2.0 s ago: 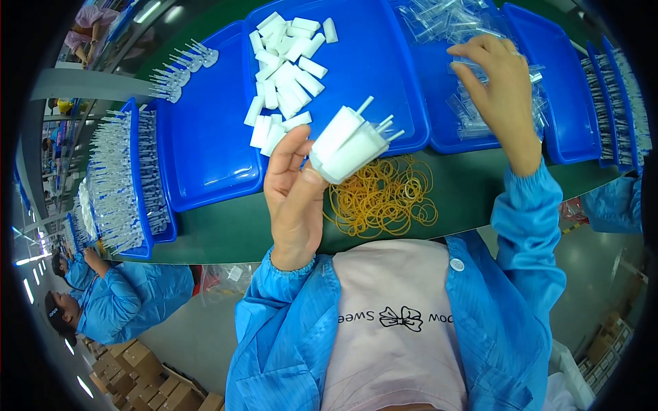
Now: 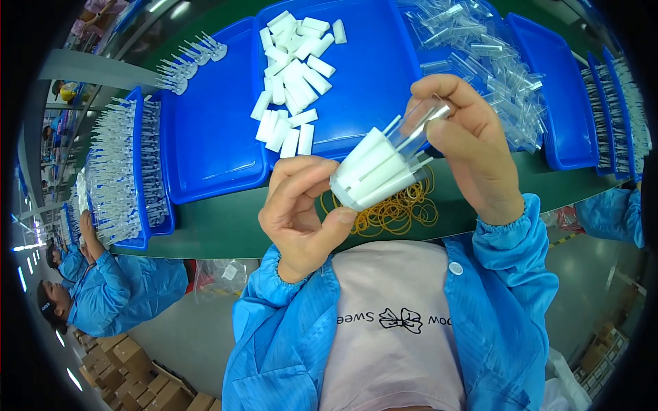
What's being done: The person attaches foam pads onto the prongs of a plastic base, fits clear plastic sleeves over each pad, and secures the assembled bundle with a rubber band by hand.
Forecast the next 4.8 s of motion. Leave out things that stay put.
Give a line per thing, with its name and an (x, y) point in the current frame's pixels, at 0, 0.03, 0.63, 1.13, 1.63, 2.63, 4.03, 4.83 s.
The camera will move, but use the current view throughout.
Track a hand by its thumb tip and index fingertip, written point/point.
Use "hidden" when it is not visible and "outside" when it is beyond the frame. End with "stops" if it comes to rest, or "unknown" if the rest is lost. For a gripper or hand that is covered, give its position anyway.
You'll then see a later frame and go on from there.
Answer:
plastic pronged base with white foam pads: (372, 171) (372, 170) (363, 175) (357, 169) (374, 159) (408, 173) (380, 160) (384, 154)
clear plastic sleeve: (422, 123) (421, 123) (413, 151) (400, 158) (424, 148) (415, 184) hidden hidden
clear plastic sleeve: hidden hidden hidden hidden hidden hidden (433, 130) (445, 141)
left hand: (351, 213)/(326, 164) (351, 214)/(328, 166) (362, 196)/(347, 165) (357, 179)/(354, 158) (352, 189)/(339, 142) (389, 204)/(378, 153) (381, 192)/(363, 152) (381, 178)/(377, 152)
right hand: (434, 127)/(412, 86) (435, 129)/(413, 89) (428, 160)/(418, 124) (418, 164)/(410, 136) (445, 147)/(443, 123) (435, 185)/(442, 164) (439, 141)/(444, 108) (438, 160)/(458, 116)

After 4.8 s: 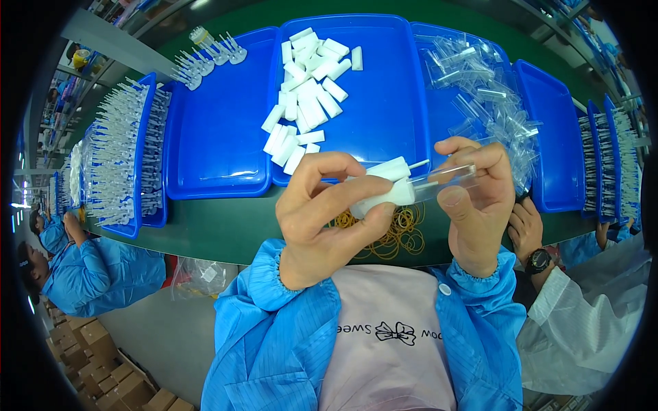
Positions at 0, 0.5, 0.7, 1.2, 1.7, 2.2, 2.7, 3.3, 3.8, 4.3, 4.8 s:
plastic pronged base with white foam pads: (387, 186) (390, 198) (391, 194) (383, 212) (390, 189) (415, 201) (421, 198) (369, 153) (387, 168) stops
clear plastic sleeve: (443, 181) (438, 181) (432, 193) (419, 201) (447, 187) (440, 209) (433, 219) (379, 164) hidden hidden hidden
clear plastic sleeve: hidden hidden hidden hidden hidden hidden hidden hidden (452, 126) (441, 141) (422, 155)
left hand: (380, 207)/(382, 184) (382, 212)/(382, 195) (383, 208)/(383, 191) (378, 195)/(386, 192) (388, 227)/(363, 154) (396, 234)/(389, 186) (401, 238)/(396, 190) (357, 185)/(328, 130) (369, 204)/(356, 164) (373, 204)/(374, 172) (383, 187)/(378, 168)
right hand: (435, 197)/(457, 159) (428, 202)/(449, 166) (425, 206)/(447, 168) (424, 219)/(435, 196) (454, 193)/(463, 161) (466, 211)/(465, 190) (453, 229)/(463, 203) (455, 104)/(451, 84) (469, 112)/(462, 89) (452, 128)/(444, 110) (435, 147)/(435, 128)

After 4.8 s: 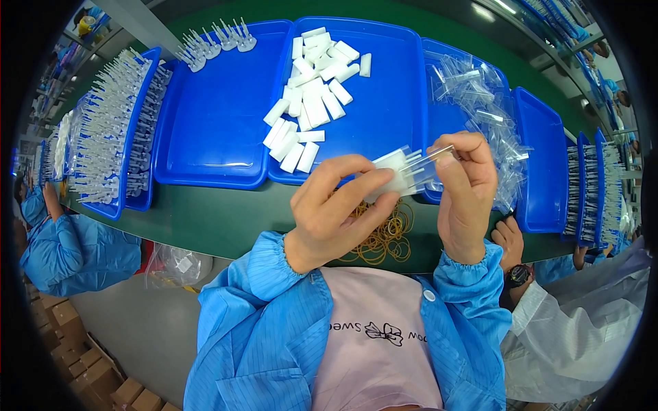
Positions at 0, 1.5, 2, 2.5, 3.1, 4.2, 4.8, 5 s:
plastic pronged base with white foam pads: (392, 175) (373, 194) (376, 182) (398, 199) (414, 228) (407, 215) (385, 206) (373, 205)
clear plastic sleeve: (428, 166) (406, 180) (425, 183) (423, 209) (427, 248) hidden hidden hidden
left hand: (385, 193)/(386, 173) (379, 205)/(356, 164) (361, 211)/(343, 163) (374, 229)/(360, 173) (375, 258)/(374, 205) (379, 250)/(375, 199) (375, 234)/(379, 203) (359, 223)/(363, 200)
right hand: (442, 161)/(444, 143) (419, 171)/(420, 163) (427, 183)/(433, 170) (442, 211)/(449, 188) (453, 251)/(469, 233) (440, 243)/(447, 215) (410, 233)/(420, 219) (436, 197)/(448, 186)

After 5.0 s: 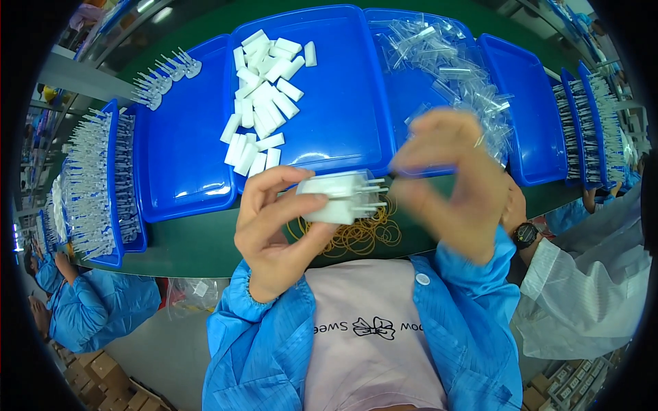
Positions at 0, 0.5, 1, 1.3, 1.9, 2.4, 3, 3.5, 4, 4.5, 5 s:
plastic pronged base with white foam pads: (335, 198) (320, 183) (314, 185) (311, 181) (326, 193) (331, 182) (325, 186) (334, 172) (364, 185) (371, 193) (346, 190)
clear plastic sleeve: hidden hidden hidden (400, 81) (394, 203) (380, 177) (371, 176) (389, 155) (395, 191) (380, 208) hidden
left hand: (328, 220)/(321, 197) (314, 214)/(297, 186) (303, 209)/(292, 184) (296, 202)/(289, 177) (327, 219)/(311, 198) (328, 207)/(312, 181) (330, 205)/(318, 184) (313, 206)/(290, 157) (341, 215)/(326, 173) (351, 225)/(336, 185) (363, 200)/(342, 133)
right hand: (397, 176)/(406, 161) (438, 87)/(440, 80) (430, 96)/(431, 87) (419, 86)/(418, 61) (398, 205)/(414, 167) (384, 184)/(396, 146) (381, 184)/(387, 149) (404, 158)/(404, 127) (410, 188)/(419, 169) (394, 207)/(404, 188) (340, 216)/(336, 178)

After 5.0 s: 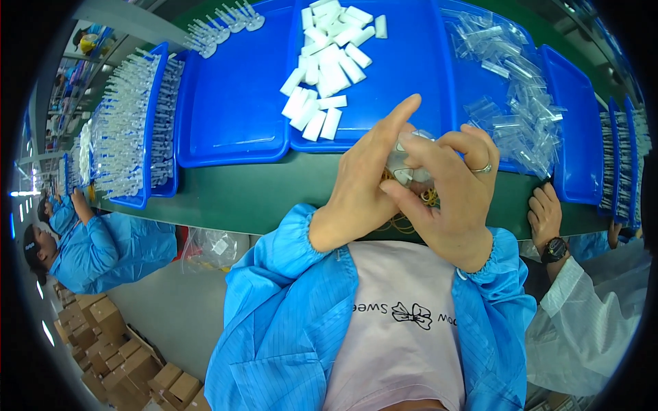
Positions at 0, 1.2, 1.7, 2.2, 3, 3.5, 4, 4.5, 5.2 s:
plastic pronged base with white foam pads: (410, 161) (314, 143) (282, 137) (369, 156) (347, 144) (389, 198) (375, 142) (390, 170) (375, 187)
yellow rubber band: hidden hidden hidden (419, 164) (434, 159) (453, 146) (464, 129) (387, 137) (421, 176)
left hand: (419, 177)/(416, 103) (371, 153)/(339, 95) (324, 126)/(299, 88) (408, 171)/(400, 133) (394, 156)/(381, 117) (415, 182)/(424, 145) (413, 155)/(384, 90) (418, 180)/(387, 91) (328, 179)/(381, 104)
right hand: (398, 187)/(408, 145) (410, 168)/(408, 159) (403, 168)/(395, 161) (425, 162)/(429, 158) (478, 146)/(450, 112) (463, 145)/(473, 150) (427, 163)/(457, 84) (420, 211)/(415, 147) (426, 207)/(408, 127)

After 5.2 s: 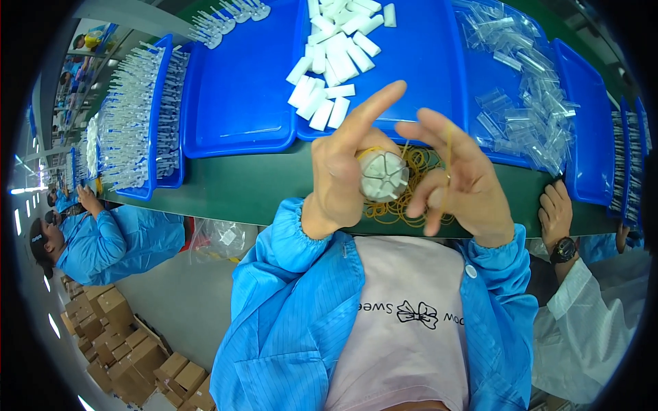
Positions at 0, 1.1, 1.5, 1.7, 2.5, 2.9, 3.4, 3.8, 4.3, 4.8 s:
plastic pronged base with white foam pads: (383, 176) (409, 163) (416, 147) (412, 150) (411, 152) (414, 160) (414, 163) (415, 161) (413, 136) outside
yellow rubber band: (432, 166) (409, 170) (413, 157) (412, 161) (412, 164) (413, 172) (413, 178) (412, 175) (415, 141) outside
left hand: (332, 166)/(391, 90) (403, 224)/(359, 85) (411, 168)/(389, 82) (394, 151)/(395, 98) (399, 142)/(409, 109) (396, 139)/(422, 121) (390, 143)/(425, 134) (384, 138)/(429, 143) (389, 151)/(400, 108) (274, 46)/(274, 31)
right hand: (436, 199)/(419, 115) (423, 211)/(432, 119) (417, 191)/(435, 119) (414, 207)/(434, 113) (414, 203)/(430, 117) (423, 192)/(435, 126) (419, 210)/(426, 126) (419, 198)/(436, 124) (414, 160)/(433, 100) outside

